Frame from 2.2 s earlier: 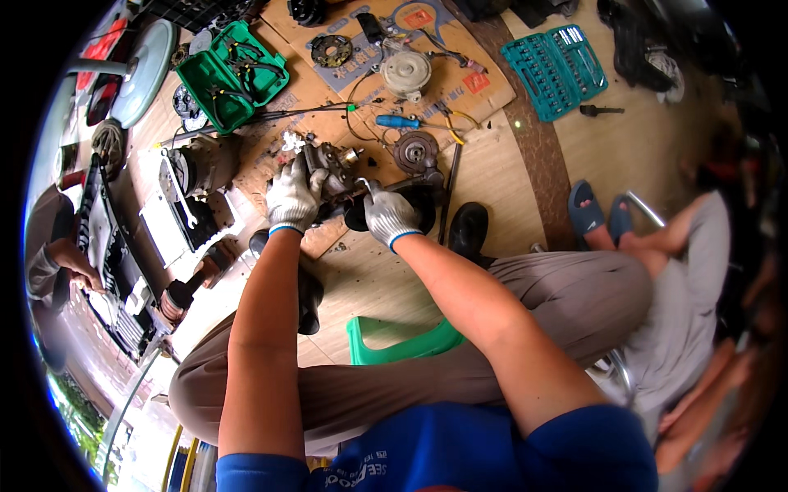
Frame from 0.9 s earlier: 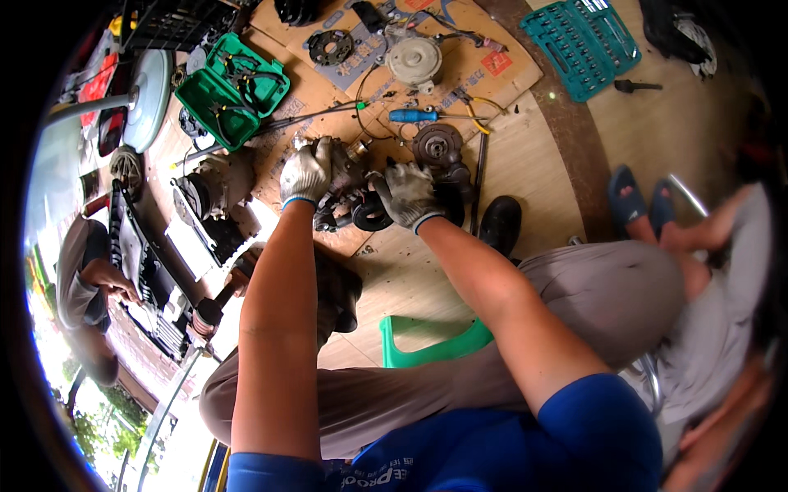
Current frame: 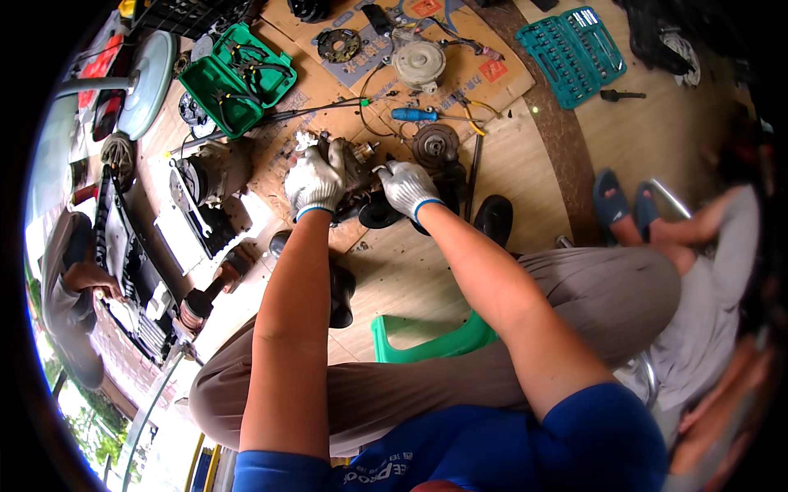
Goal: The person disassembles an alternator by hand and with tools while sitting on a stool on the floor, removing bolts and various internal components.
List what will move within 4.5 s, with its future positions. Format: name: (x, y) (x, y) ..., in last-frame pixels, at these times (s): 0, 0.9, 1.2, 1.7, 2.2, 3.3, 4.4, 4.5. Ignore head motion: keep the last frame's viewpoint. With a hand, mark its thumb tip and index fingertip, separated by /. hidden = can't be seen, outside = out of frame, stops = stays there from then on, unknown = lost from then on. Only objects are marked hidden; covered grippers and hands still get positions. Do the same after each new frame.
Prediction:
metal alternator body: (345, 170) (347, 174) (344, 160) (338, 153) (331, 156) (342, 168) (336, 181) (335, 181)
L-shaped socket wrench: (379, 170) (378, 190) (371, 172) (375, 149) (370, 174) (389, 162) (379, 168) (376, 168)
left hand: (334, 144)/(310, 155) (344, 154)/(319, 151) (338, 127)/(319, 141) (330, 121)/(315, 132) (328, 125)/(326, 121) (326, 135)/(298, 138) (315, 162)/(311, 155) (312, 166)/(309, 154)
right hand: (379, 169)/(387, 173) (381, 197)/(388, 193) (374, 178)/(384, 175) (381, 160)/(382, 166) (370, 179)/(375, 184) (390, 180)/(393, 181) (380, 194)/(380, 188) (378, 193)/(377, 185)

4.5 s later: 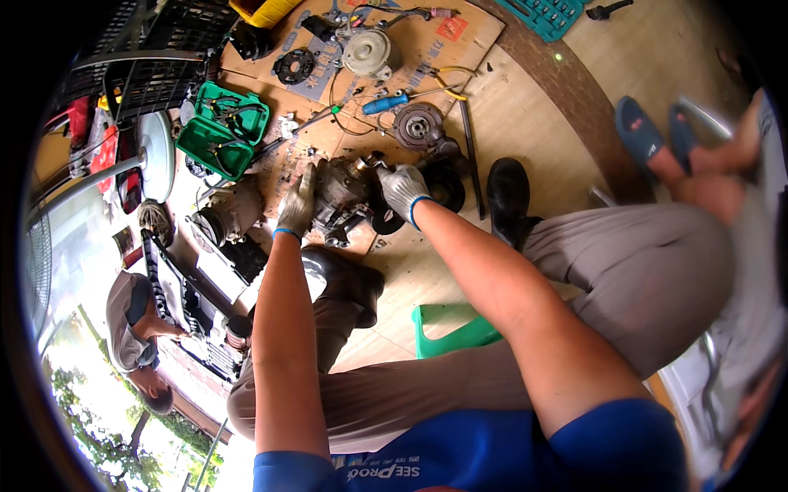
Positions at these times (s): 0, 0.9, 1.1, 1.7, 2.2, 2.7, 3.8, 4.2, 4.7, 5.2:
metal alternator body: (341, 188) (331, 182) (341, 210) (292, 205) (311, 199) (296, 230) (351, 180) (351, 179) (341, 189) (352, 190)
L-shaped socket wrench: (379, 164) (352, 138) (348, 169) (287, 169) hidden hidden (396, 175) (392, 175) (380, 179) (397, 187)
left hand: (312, 181)/(311, 170) (298, 192)/(302, 188) (303, 219)/(316, 210) (261, 228)/(283, 206) (286, 220)/(284, 215) (291, 235)/(271, 228) (309, 190)/(304, 192) (313, 179)/(311, 180) (303, 189)/(296, 201) (307, 181)/(315, 195)
right hand: (387, 188)/(386, 180) (360, 162)/(349, 150) (348, 180)/(350, 181) (292, 180)/(297, 178) (303, 190)/(305, 181) (284, 239)/(284, 221) (390, 187)/(391, 186) (393, 183)/(395, 186) (398, 207)/(399, 204) (399, 199)/(405, 207)

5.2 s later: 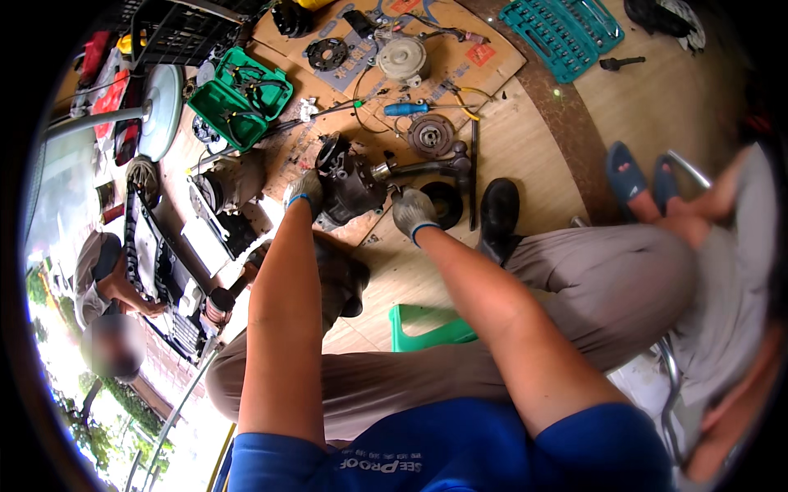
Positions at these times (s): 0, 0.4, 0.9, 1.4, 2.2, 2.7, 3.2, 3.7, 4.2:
metal alternator body: (350, 184) (346, 184) (342, 186) (352, 183) (362, 206) (354, 197) (350, 198) (347, 205) (356, 192)
L-shaped socket wrench: (395, 188) (394, 190) (405, 180) (397, 196) (406, 208) (396, 192) (392, 195) (391, 200) (393, 188)
left hand: (309, 167)/(312, 183) (315, 179)/(315, 179) (312, 170)/(313, 180) (314, 168)/(311, 178) (320, 195)/(317, 213) (311, 198)/(306, 214) (303, 198)/(298, 215) (306, 197)/(307, 217) (309, 180)/(299, 195)
right hand: (396, 199)/(400, 208) (395, 199)/(401, 201) (402, 193)/(406, 193) (404, 207)/(406, 208) (409, 214)/(415, 215) (393, 195)/(399, 197) (387, 199)/(393, 200) (393, 208)/(400, 206) (396, 193)/(405, 193)

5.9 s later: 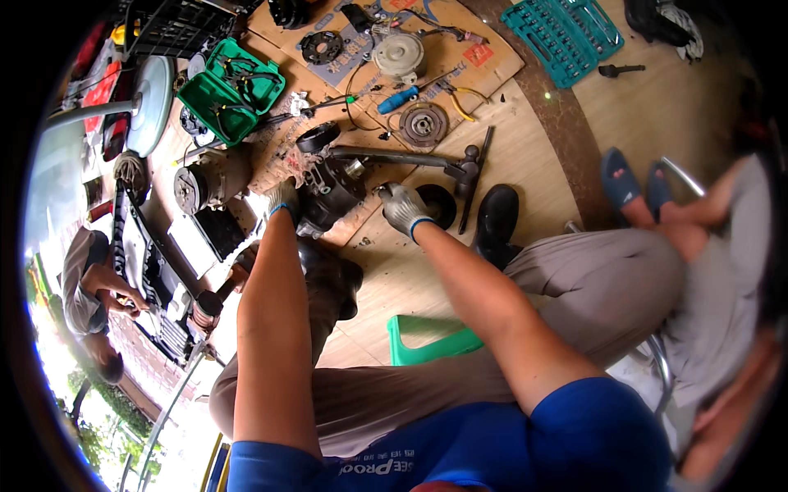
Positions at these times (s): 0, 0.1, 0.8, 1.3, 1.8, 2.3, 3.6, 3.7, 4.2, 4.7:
metal alternator body: (327, 192) (318, 202) (332, 207) (334, 205) (337, 203) (332, 208) stops
L-shaped socket wrench: (384, 188) (373, 194) (371, 198) (378, 201) (380, 196) (373, 199) (375, 198) (372, 198) (371, 197) (375, 205)
left hand: (291, 185)/(286, 190) (290, 187)/(285, 193) (289, 199)/(285, 223) stops
right hand: (371, 192)/(380, 195) (370, 194)/(377, 195) (377, 210)/(381, 209) (383, 210)/(387, 212) (380, 212)/(382, 209) (376, 223)/(380, 219) (374, 202)/(380, 204) (373, 205)/(378, 206) (372, 203)/(376, 203) (381, 209)/(387, 207)

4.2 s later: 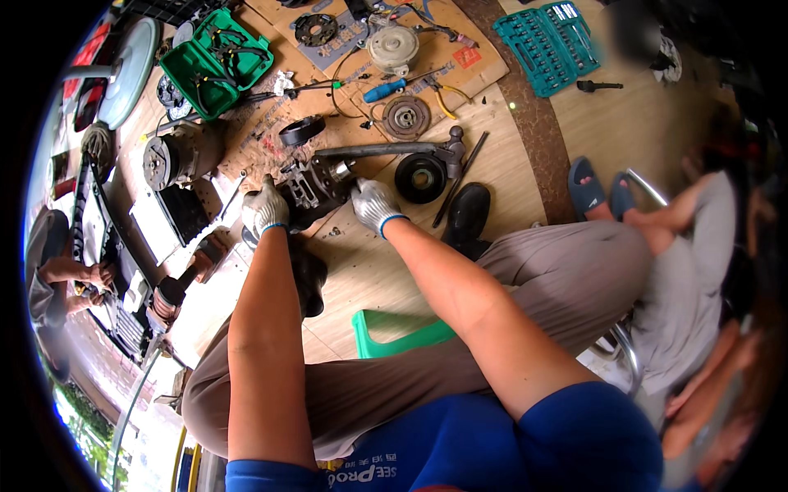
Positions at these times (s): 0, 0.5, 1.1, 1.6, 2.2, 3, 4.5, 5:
right hand: (355, 188)/(357, 189) (363, 196)/(367, 195) (360, 187)/(364, 182) (361, 182)/(367, 182) (355, 191)/(361, 195) (357, 194)/(366, 191) (365, 205)/(369, 207) (361, 199)/(369, 198)

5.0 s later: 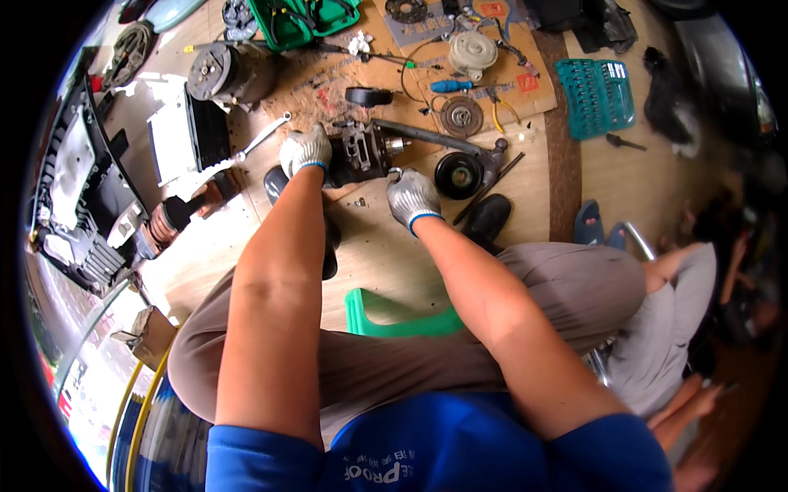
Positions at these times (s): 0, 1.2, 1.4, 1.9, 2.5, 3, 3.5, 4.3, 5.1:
L-shaped socket wrench: (396, 172) (396, 177) (393, 177) (385, 172) (395, 171) (398, 172) (390, 175) (404, 145) (405, 143)
left hand: (316, 124)/(301, 140) (319, 117)/(300, 129) (316, 125)/(301, 137) (309, 119)/(294, 133) (313, 118)/(300, 134) (318, 115)/(303, 127) (312, 116)/(295, 127) (310, 136)/(301, 156) (315, 139)/(311, 160)
right hand: (398, 177)/(403, 179) (394, 189)/(399, 186) (391, 185)/(398, 177) (384, 174)/(387, 170) (393, 173)/(401, 180) (393, 178)/(397, 184) (382, 176)/(395, 178) (415, 151)/(414, 157) (409, 163)/(408, 167)

